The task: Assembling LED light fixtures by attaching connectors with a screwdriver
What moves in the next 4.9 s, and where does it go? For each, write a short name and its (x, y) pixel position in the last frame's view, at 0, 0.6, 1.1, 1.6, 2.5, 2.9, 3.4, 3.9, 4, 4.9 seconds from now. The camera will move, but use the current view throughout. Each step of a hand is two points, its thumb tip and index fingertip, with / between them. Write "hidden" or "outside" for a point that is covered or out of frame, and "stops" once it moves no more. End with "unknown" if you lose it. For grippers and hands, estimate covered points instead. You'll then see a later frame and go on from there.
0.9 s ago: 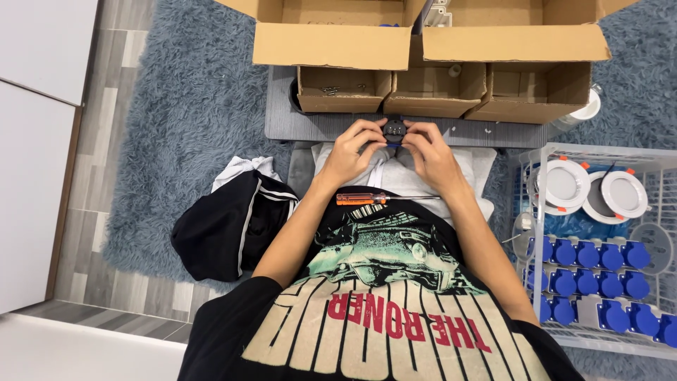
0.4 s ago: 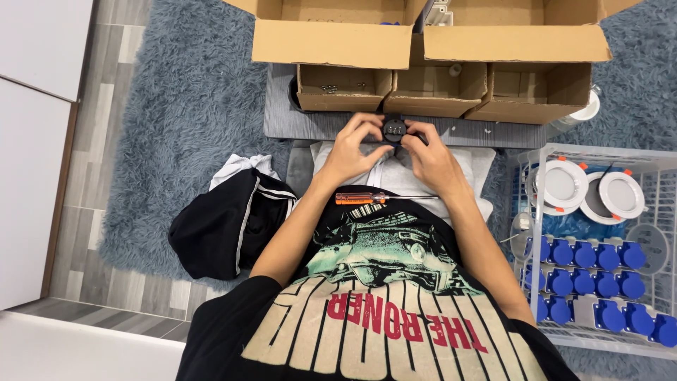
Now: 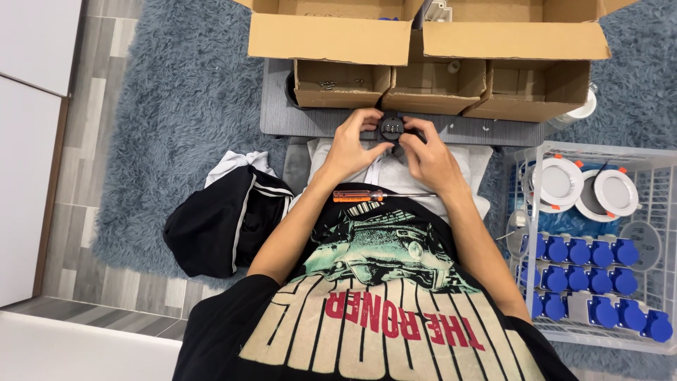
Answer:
blue and black socket connector: (391, 128) (397, 141) (398, 148) (397, 159) (376, 148) (375, 148) (357, 137) (339, 128) (339, 129) (382, 168)
white plastic socket housing: hidden hidden hidden hidden hidden hidden hidden (455, 94) (421, 123) (395, 163)
left hand: (390, 145)/(379, 117) (391, 153)/(391, 130) (392, 162)/(394, 137) (388, 155)/(390, 150) (365, 157)/(371, 123) (364, 161)/(369, 123) (352, 158)/(349, 112) (340, 145)/(334, 109) (347, 152)/(333, 111) (384, 187)/(384, 154)
right hand: (403, 142)/(403, 141) (410, 133)/(411, 129) (412, 139)/(416, 135) (408, 150)/(410, 146) outside (458, 2)/(452, 6) outside (460, 117)/(478, 103) (424, 143)/(440, 131) (384, 181)/(394, 147)

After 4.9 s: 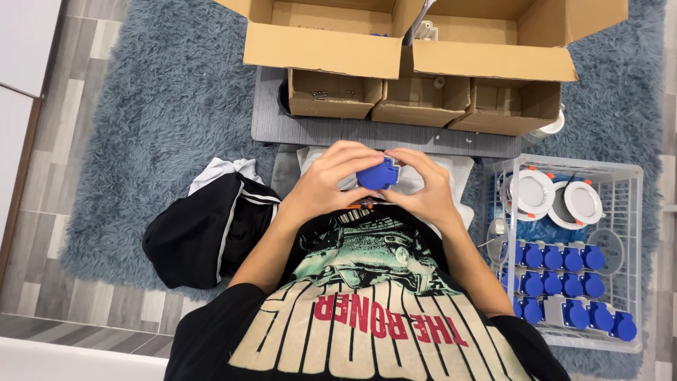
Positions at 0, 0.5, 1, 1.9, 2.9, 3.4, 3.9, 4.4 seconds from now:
blue and black socket connector: (377, 174) (377, 168) (352, 167) (350, 164) (349, 163) (346, 161) (338, 155) (343, 162)
white plastic socket housing: (389, 169) (389, 162) (357, 154) (367, 161) (367, 161) (365, 159) (356, 151) (355, 152)
small white threaded cap: hidden hidden hidden hidden hidden (418, 94) (372, 155) (374, 157)
left hand: (379, 192)/(380, 160) (380, 188)/(382, 154) (370, 173)/(361, 127) (367, 169)/(365, 136) (363, 161)/(366, 142) (357, 161)/(362, 143) (346, 144)/(354, 134) (357, 156)/(356, 137)
right hand: (377, 186)/(388, 154) (378, 180)/(389, 151) (360, 177)/(367, 152) (413, 98)/(429, 110) (409, 92)/(424, 102) (421, 101)/(415, 87) (377, 160)/(373, 150) (375, 166)/(376, 162)

